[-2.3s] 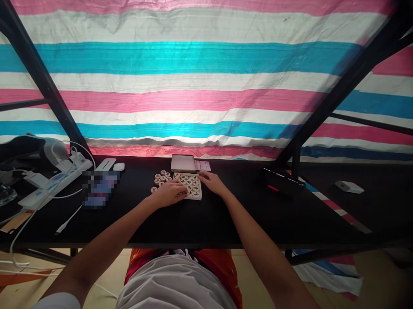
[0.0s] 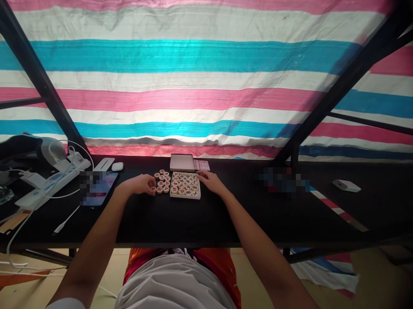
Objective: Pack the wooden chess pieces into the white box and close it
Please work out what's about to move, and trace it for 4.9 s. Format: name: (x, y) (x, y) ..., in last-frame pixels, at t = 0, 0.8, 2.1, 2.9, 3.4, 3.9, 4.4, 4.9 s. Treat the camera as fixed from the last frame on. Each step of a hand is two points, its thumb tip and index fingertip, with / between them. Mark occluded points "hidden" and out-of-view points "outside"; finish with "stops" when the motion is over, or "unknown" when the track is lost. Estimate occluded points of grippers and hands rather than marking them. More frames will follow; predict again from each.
round wooden chess piece: (159, 190) hidden (160, 191) (161, 190) (175, 175) (181, 175) hidden hidden
round wooden chess piece: (153, 189) (178, 180) hidden hidden hidden hidden hidden hidden
left hand: (154, 194)/(153, 189) (182, 182)/(185, 178) (163, 200)/(157, 195) (166, 196)/(155, 194) (180, 179)/(179, 177) (180, 176)/(185, 175) (182, 176)/(181, 177) (173, 172)/(175, 173)

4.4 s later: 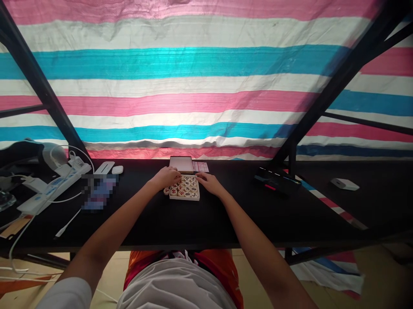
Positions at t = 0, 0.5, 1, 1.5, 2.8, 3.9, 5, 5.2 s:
round wooden chess piece: (160, 186) (160, 186) (160, 186) (160, 186) (160, 184) (180, 183) hidden hidden
left hand: (182, 178)/(181, 179) (173, 174)/(175, 175) (154, 178)/(156, 176) (167, 176)/(166, 175) (163, 188)/(160, 186) (185, 186)/(189, 179) (164, 182)/(164, 179) (164, 181)/(164, 179)
right hand: (197, 178)/(194, 176) (197, 178)/(194, 176) (197, 178)/(194, 176) (197, 178)/(194, 176) (193, 180)/(191, 180) (187, 184)/(184, 178) (198, 177)/(196, 177) (199, 178)/(196, 178)

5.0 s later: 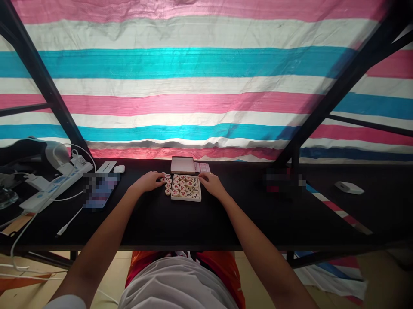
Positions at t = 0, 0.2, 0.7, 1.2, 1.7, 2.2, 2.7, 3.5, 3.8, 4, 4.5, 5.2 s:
round wooden chess piece: (168, 176) (168, 176) (168, 176) (168, 176) (168, 176) (168, 176) (168, 176) (168, 176) (168, 176) (168, 176) (162, 178) (180, 175)
round wooden chess piece: (163, 174) (163, 174) (163, 174) (163, 174) (163, 174) (163, 174) (163, 174) (187, 191) hidden hidden hidden hidden
round wooden chess piece: (163, 179) (162, 180) (162, 180) (164, 177) (178, 183) hidden hidden hidden hidden hidden hidden hidden
left hand: (166, 182)/(165, 180) (165, 182)/(165, 179) (165, 183)/(163, 181) (166, 180)/(168, 176) (182, 187)/(183, 185) (191, 191)/(190, 191) (161, 178)/(163, 176) (191, 196)/(192, 198) (190, 194)/(188, 195) (170, 178)/(174, 177) (164, 179)/(163, 179) (183, 182)/(182, 178)
right hand: (199, 178)/(198, 178) (200, 178)/(198, 179) (201, 179)/(198, 179) (196, 181)/(195, 179) (196, 185)/(190, 186) (200, 179)/(196, 176) (200, 179)/(196, 178) (200, 179)/(196, 179) (199, 179)/(195, 179) (200, 179)/(195, 179) (200, 179)/(195, 178) (191, 180)/(192, 177)

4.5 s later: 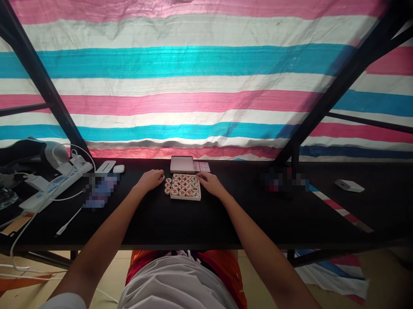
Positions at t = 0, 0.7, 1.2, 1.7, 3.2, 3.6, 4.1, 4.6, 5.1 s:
round wooden chess piece: (168, 185) (168, 185) (168, 185) (168, 185) (168, 187) (165, 184) (164, 183) (178, 177) hidden
round wooden chess piece: (162, 177) (180, 174) hidden hidden hidden hidden hidden hidden hidden
left hand: (164, 178)/(163, 178) (183, 181)/(182, 177) (167, 183)/(170, 178) (170, 182)/(172, 179) (169, 189)/(170, 186) (170, 187)/(165, 186) (167, 186)/(165, 184) (182, 182)/(183, 175) (180, 179)/(182, 171)
right hand: (200, 178)/(196, 177) (191, 179)/(192, 176) (196, 176)/(197, 178) (195, 179)/(194, 174) (194, 180)/(197, 181) (197, 182)/(196, 177) (195, 184)/(199, 183) (190, 181)/(190, 182) (197, 178)/(198, 180)

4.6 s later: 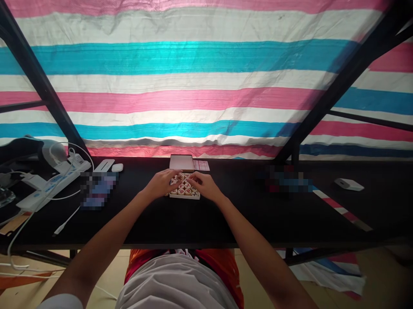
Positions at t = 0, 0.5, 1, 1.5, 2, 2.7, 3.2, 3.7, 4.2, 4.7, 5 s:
folded pink and white paper sheet: (201, 165) (201, 165) (201, 165) (201, 165) (201, 165) (201, 165) (201, 165) (201, 165) (205, 173) (199, 172) (180, 185)
round wooden chess piece: (166, 192) (166, 192) (166, 191) (167, 188) (169, 177) hidden hidden hidden hidden hidden hidden
left hand: (181, 182)/(182, 174) (179, 179)/(180, 170) (169, 195)/(167, 188) (168, 193)/(166, 191) (170, 181)/(172, 176) (195, 196)/(196, 195) (189, 188)/(191, 183) (175, 178)/(178, 175) stops
right hand: (189, 180)/(189, 181) (196, 177)/(196, 179) (195, 184)/(198, 184) (195, 184)/(197, 185) (193, 187)/(197, 186) (198, 177)/(198, 179) (202, 175)/(199, 171) (201, 176)/(201, 170) (202, 176)/(211, 174) (205, 174)/(202, 173) (184, 188)/(181, 180)

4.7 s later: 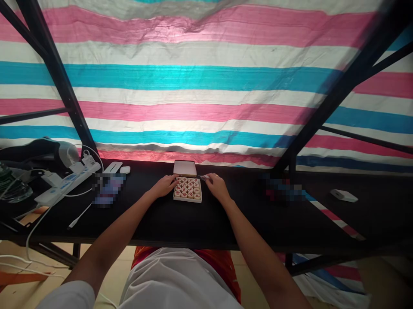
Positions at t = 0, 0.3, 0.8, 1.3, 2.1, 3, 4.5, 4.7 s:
folded pink and white paper sheet: (203, 177) (187, 186) (187, 187) (189, 186) (189, 190) (189, 190) hidden hidden
left hand: (180, 181)/(180, 176) (179, 182)/(181, 178) (181, 182)/(182, 179) (180, 183)/(184, 179) (177, 176)/(180, 177) (180, 177)/(181, 178) (180, 178)/(173, 172) (184, 181)/(184, 180)
right hand: (208, 180)/(205, 179) (188, 191)/(185, 184) (191, 191)/(185, 187) (205, 182)/(198, 176) (205, 178)/(199, 179) (204, 182)/(196, 178) (193, 184)/(196, 179) (195, 184)/(195, 180)

